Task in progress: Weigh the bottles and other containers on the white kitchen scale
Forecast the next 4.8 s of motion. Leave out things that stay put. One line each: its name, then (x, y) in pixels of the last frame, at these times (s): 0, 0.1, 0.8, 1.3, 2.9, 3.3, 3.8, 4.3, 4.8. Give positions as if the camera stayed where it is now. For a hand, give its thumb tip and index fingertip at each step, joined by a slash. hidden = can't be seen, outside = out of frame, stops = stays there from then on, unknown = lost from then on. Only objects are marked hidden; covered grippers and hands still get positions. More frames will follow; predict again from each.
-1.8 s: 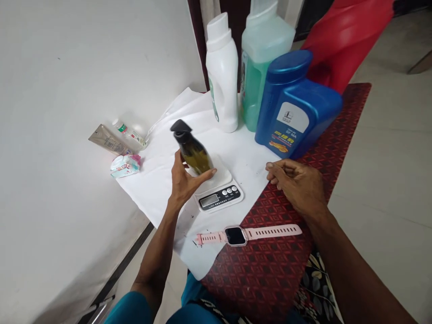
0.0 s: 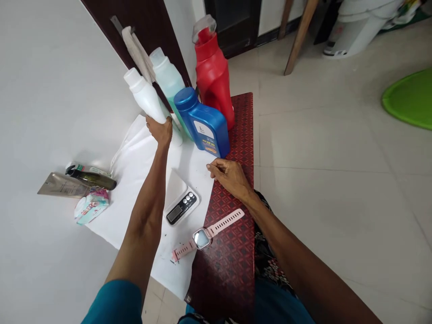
white detergent jug: (150, 103) (151, 106) (149, 117) (99, 157) (114, 173) (127, 185) (127, 185) (127, 185) (100, 190)
left hand: (170, 119)/(151, 111) (165, 124)/(153, 116) (144, 119)/(144, 129) (99, 159)/(94, 167) (83, 208)/(107, 204) (60, 247)/(95, 231) outside (104, 194)/(79, 193) (92, 190)/(97, 194)

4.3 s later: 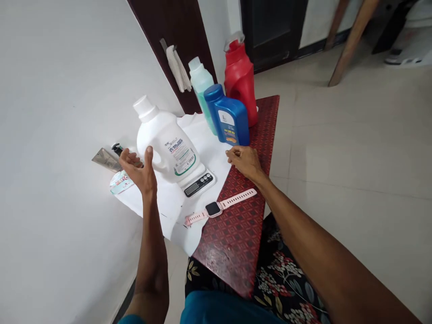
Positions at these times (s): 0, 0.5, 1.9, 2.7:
white detergent jug: (167, 144) (146, 147) (126, 155) (126, 155)
blue plastic bottle: (227, 118) (227, 118) (227, 118) (217, 117)
left hand: (150, 148)/(131, 148) (139, 148)/(139, 155) (149, 145)/(123, 144) (223, 121)/(209, 115)

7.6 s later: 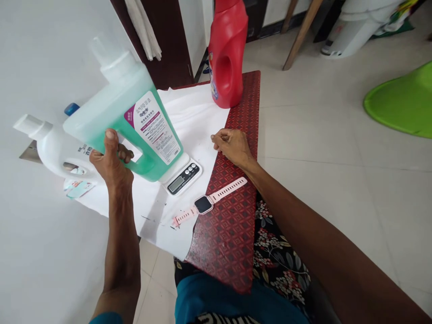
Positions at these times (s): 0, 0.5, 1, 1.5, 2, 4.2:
translucent green detergent jug: (132, 121) (132, 123) (136, 123) (77, 151) (75, 171) (80, 161)
left hand: (109, 122)/(112, 150) (93, 141)/(96, 155) (113, 129)/(124, 145) (66, 166)/(73, 182) (68, 179)/(73, 193) unknown

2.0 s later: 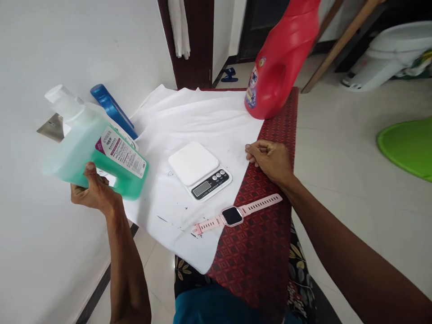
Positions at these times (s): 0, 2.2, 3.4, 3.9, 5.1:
translucent green detergent jug: (100, 155) (107, 145) stops
red detergent jug: (280, 63) hidden (191, 120) (188, 121) hidden

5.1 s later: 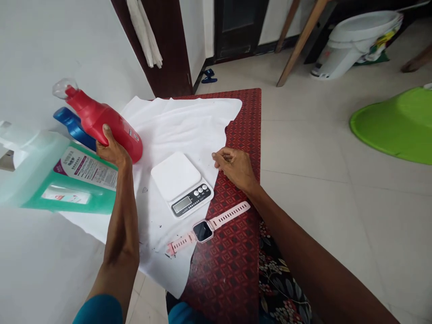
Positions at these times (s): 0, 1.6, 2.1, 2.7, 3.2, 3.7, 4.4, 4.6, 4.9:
translucent green detergent jug: (61, 176) (72, 171) (79, 162) (95, 139) (147, 133) (145, 135) (151, 134) (147, 133) (140, 132)
right hand: (210, 153)/(216, 164) (57, 240)/(53, 219) unknown

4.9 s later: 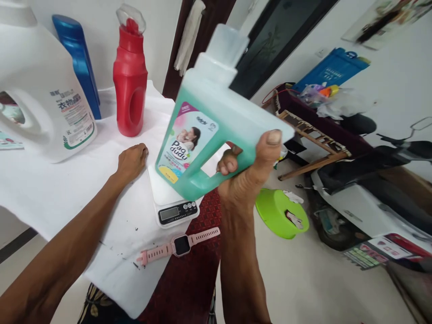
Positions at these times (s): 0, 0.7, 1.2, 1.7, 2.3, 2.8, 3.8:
translucent green detergent jug: (213, 131) (251, 130) (239, 127) stops
red detergent jug: (131, 81) (131, 81) (131, 81) (129, 89) (148, 101) (208, 109) (205, 149)
right hand: (286, 126)/(238, 152) (292, 125)/(262, 138) (269, 115)/(277, 130) (107, 83)/(124, 105) (158, 80)/(157, 110) (247, 96)/(224, 143) (239, 168)/(221, 177)

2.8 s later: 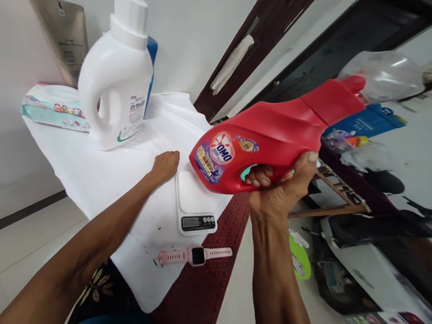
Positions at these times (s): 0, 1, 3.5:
white detergent jug: (117, 86) (117, 86) (117, 77)
red detergent jug: (267, 140) (250, 173) (249, 142)
right hand: (325, 144)/(276, 173) (288, 200)/(257, 202) (44, 92)/(88, 100)

